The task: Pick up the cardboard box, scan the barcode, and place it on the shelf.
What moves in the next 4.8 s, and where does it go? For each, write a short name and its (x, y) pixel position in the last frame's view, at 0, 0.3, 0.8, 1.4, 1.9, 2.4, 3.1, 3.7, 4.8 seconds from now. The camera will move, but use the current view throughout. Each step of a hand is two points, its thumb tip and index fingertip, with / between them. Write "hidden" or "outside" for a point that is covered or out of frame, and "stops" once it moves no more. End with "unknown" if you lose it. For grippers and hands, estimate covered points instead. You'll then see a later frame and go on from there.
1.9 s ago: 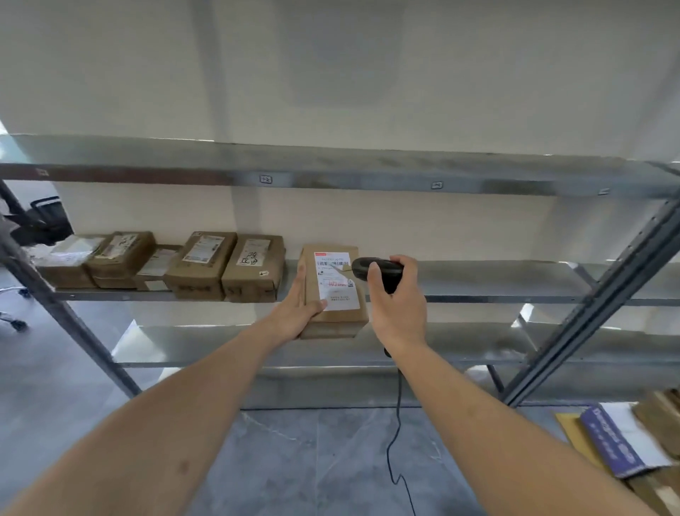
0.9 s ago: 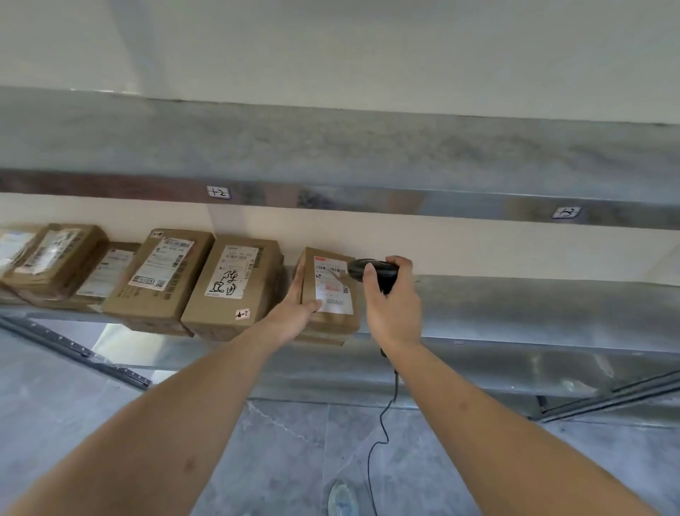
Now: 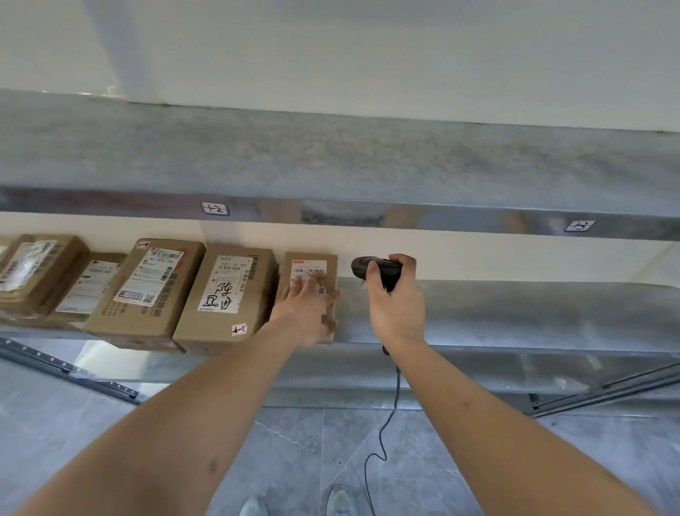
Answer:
black corded barcode scanner: (377, 270) (372, 269) (375, 271) (395, 341) outside hidden hidden hidden outside
left hand: (333, 319)/(338, 288) (324, 314)/(329, 284) (326, 307)/(318, 288) (331, 345)/(333, 305) outside/(536, 506) unknown
right hand: (376, 263)/(391, 260) (370, 262)/(386, 258) (373, 263)/(388, 259) (391, 334)/(425, 325) outside unknown

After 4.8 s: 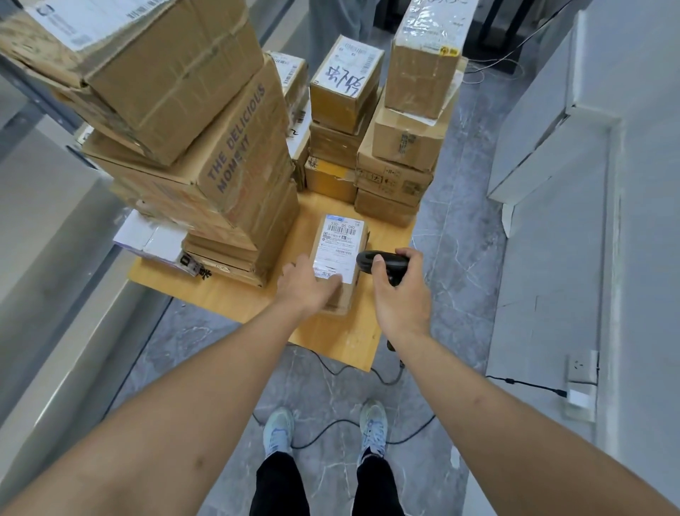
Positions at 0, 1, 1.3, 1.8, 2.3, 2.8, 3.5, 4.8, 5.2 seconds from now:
black corded barcode scanner: (384, 264) (429, 258) (447, 269) (443, 327) outside hidden hidden outside outside
narrow cardboard box with blue-marked white label: (338, 261) (367, 262) (372, 261) (355, 274) (198, 326) outside outside outside outside
left hand: (342, 275)/(310, 264) (368, 283)/(353, 224) (362, 290)/(353, 222) (323, 335)/(305, 234) (112, 501)/outside unknown
right hand: (382, 257)/(395, 253) (432, 249)/(442, 251) (458, 259)/(469, 263) (458, 321)/(485, 314) outside/(240, 478) unknown

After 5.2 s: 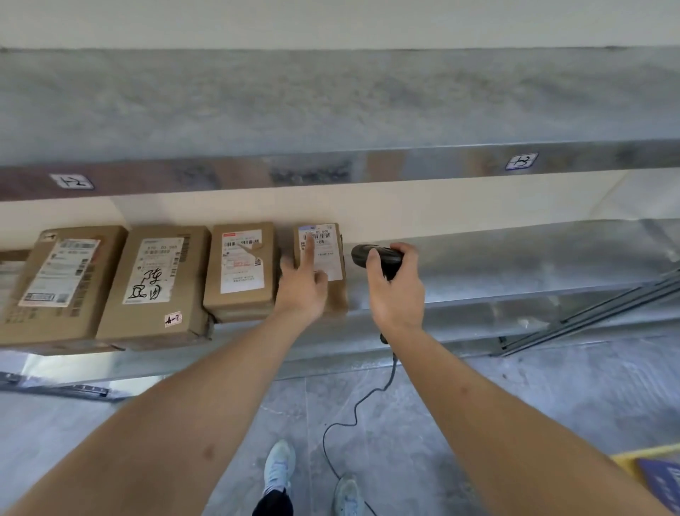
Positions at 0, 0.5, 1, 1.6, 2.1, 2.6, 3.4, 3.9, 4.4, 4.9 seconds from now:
black corded barcode scanner: (377, 259) (375, 250) (381, 253) (384, 262) (476, 420) hidden hidden hidden hidden hidden
narrow cardboard box with blue-marked white label: (320, 266) (309, 266) (300, 261) (303, 274) (302, 267) stops
left hand: (321, 269)/(310, 233) (331, 281)/(333, 252) (330, 278)/(327, 247) (325, 281)/(314, 257) (375, 374)/(374, 335) outside unknown
right hand: (376, 251)/(393, 248) (374, 242)/(391, 239) (380, 245)/(396, 242) (383, 254)/(403, 247) (484, 416)/(516, 406) unknown

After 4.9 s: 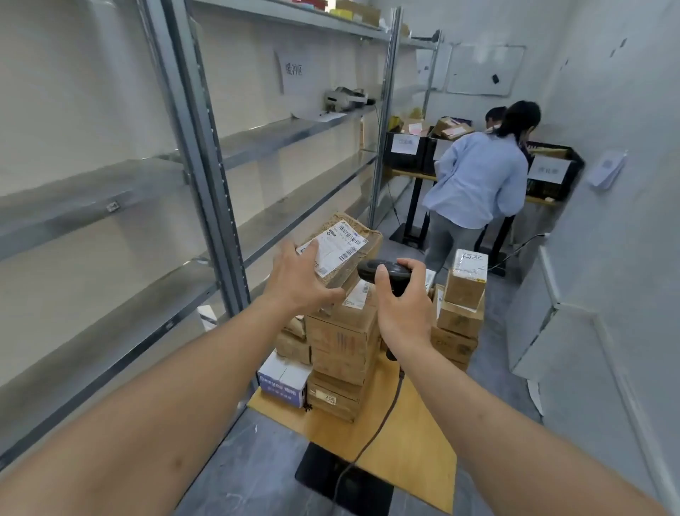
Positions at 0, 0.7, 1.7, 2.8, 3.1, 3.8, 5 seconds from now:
black corded barcode scanner: (385, 275) (247, 311) outside outside outside outside outside
worn taped cardboard box: (338, 253) (188, 304) outside outside outside outside outside
left hand: (348, 290)/(315, 242) (185, 377)/(146, 274) outside outside outside outside outside
right hand: (385, 267)/(397, 263) (242, 307)/(255, 289) outside outside outside outside outside

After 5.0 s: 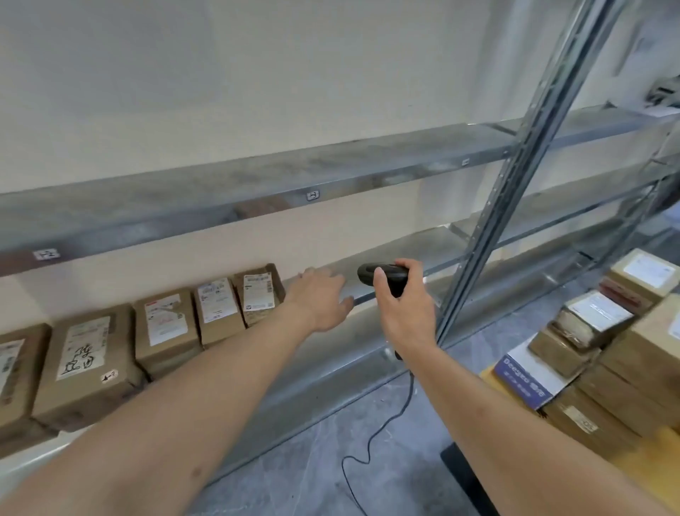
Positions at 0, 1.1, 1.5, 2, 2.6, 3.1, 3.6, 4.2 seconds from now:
black corded barcode scanner: (384, 277) outside outside outside outside outside outside outside
large cardboard box with printed lettering: (648, 346) (648, 346) (648, 346) (654, 358) (661, 372) (653, 380) (654, 385) outside
left hand: (351, 296)/(338, 287) outside outside outside outside outside outside/(668, 354) outside
right hand: (382, 269)/(394, 264) outside outside outside outside outside outside outside

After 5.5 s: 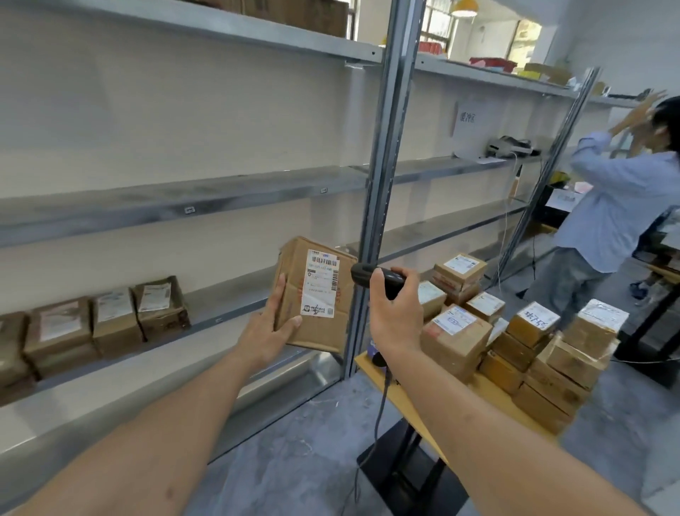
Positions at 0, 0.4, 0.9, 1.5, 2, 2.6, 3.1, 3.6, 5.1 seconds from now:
black corded barcode scanner: (378, 279) (292, 266) (250, 253) (247, 249) (245, 255) (241, 254) (237, 256) (233, 254) (310, 241)
large cardboard box with printed lettering: (316, 295) (249, 289) (220, 283) (222, 275) (216, 279) (212, 278) (210, 279) (204, 281) (183, 266)
left hand: (301, 314)/(283, 272) (235, 297)/(214, 272) (207, 286)/(185, 270) (214, 276)/(190, 270) (216, 283)/(194, 269) (234, 289)/(229, 272) (232, 291)/(225, 274) (228, 291)/(220, 276) (285, 269)/(286, 261)
right hand: (380, 270)/(390, 271) (291, 258)/(305, 257) (249, 245)/(259, 246) (246, 244)/(252, 243) (244, 250)/(251, 251) (240, 249)/(247, 251) (236, 251)/(243, 252) (232, 249)/(239, 248) (308, 235)/(322, 236)

